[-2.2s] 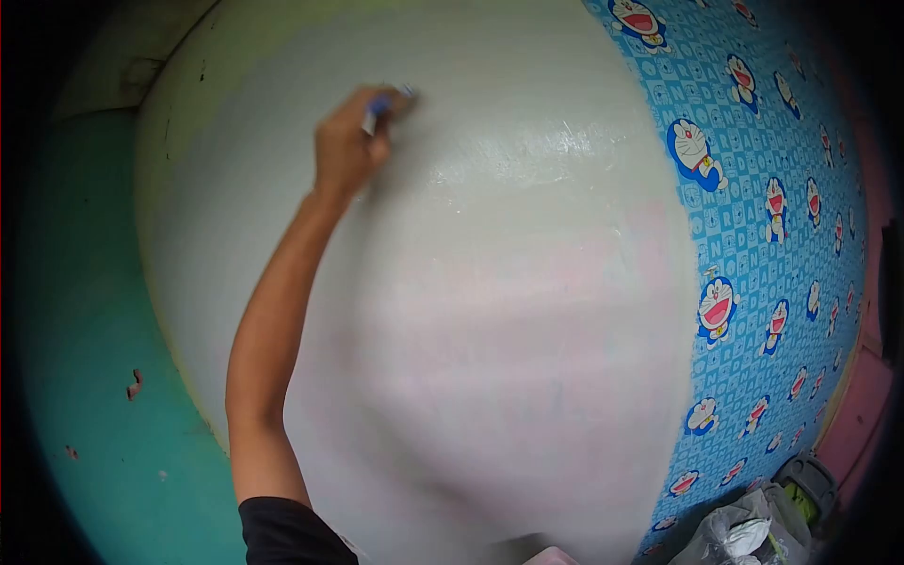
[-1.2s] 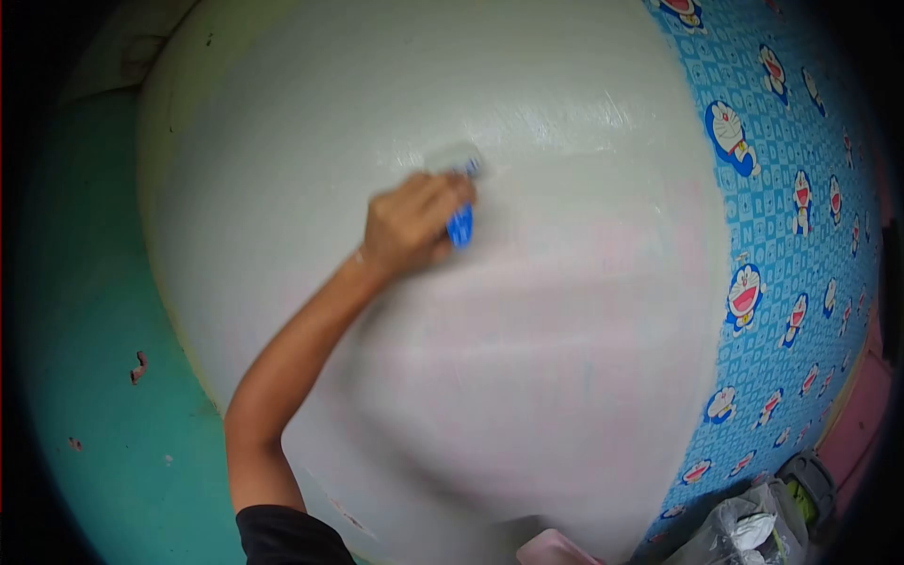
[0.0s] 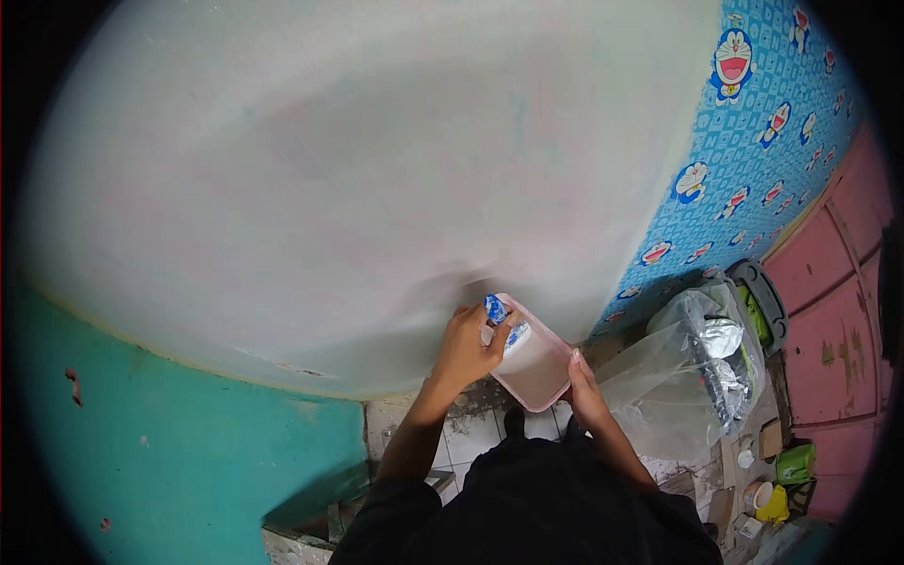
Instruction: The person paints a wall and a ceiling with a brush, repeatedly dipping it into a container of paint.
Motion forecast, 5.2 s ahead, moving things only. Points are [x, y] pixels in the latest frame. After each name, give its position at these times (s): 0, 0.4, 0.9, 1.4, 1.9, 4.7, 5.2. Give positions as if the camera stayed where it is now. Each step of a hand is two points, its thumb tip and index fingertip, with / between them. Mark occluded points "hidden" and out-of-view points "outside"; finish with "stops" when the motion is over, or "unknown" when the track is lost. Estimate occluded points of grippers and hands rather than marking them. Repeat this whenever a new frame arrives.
blue and white paintbrush: [506, 323] [506, 318] [527, 349] hidden hidden hidden hidden
pink rectangular paint container: [533, 356] [535, 354] [540, 335] [545, 329] [556, 325] hidden hidden
left hand: [514, 319]/[507, 312] [509, 312]/[504, 308] [514, 365]/[535, 356] unknown
right hand: [573, 353]/[551, 346] [578, 350]/[555, 343] [587, 342]/[569, 330] [594, 340]/[578, 331] [597, 349]/[584, 339] unknown

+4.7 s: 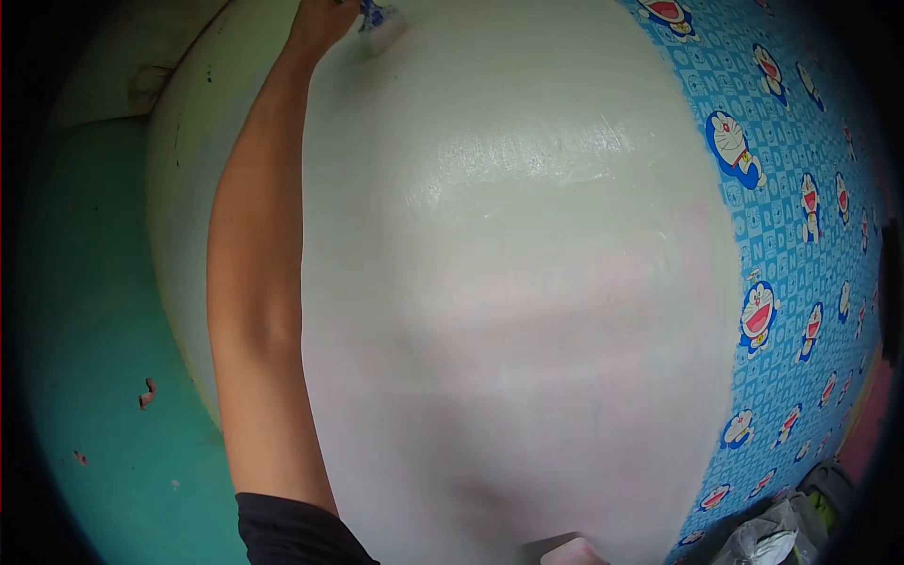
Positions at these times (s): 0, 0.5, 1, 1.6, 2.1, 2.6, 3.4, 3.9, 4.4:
blue and white paintbrush: hidden hidden [556, 275] [447, 0] [478, 34] [606, 231] [535, 147] [599, 203] [655, 264]

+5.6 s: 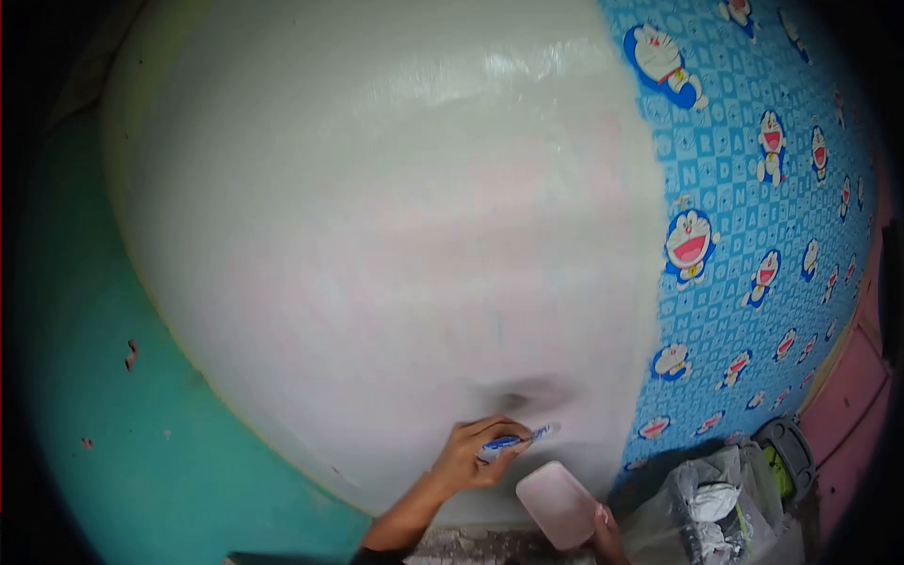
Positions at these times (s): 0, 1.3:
blue and white paintbrush: [517, 441] [470, 509]
pink rectangular paint container: [561, 506] [502, 536]
left hand: [521, 443]/[523, 436] [474, 505]/[471, 503]
right hand: [598, 509]/[586, 504] [537, 544]/[527, 534]

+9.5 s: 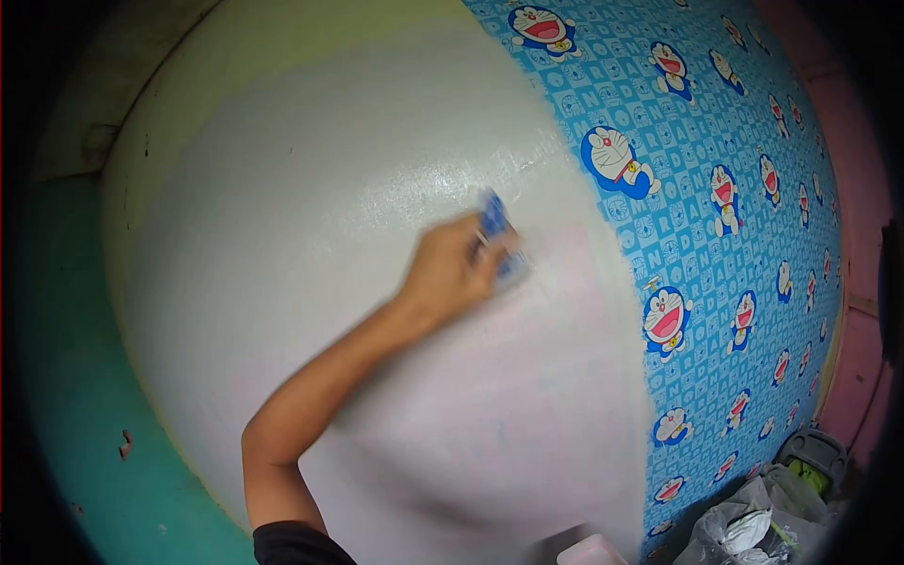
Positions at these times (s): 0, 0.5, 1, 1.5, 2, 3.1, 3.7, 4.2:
blue and white paintbrush: hidden [448, 185] [519, 238] [472, 221] [583, 508] [591, 538] [599, 552] [577, 441]
pink rectangular paint container: hidden outside outside outside [613, 564] outside [618, 553] [625, 547]

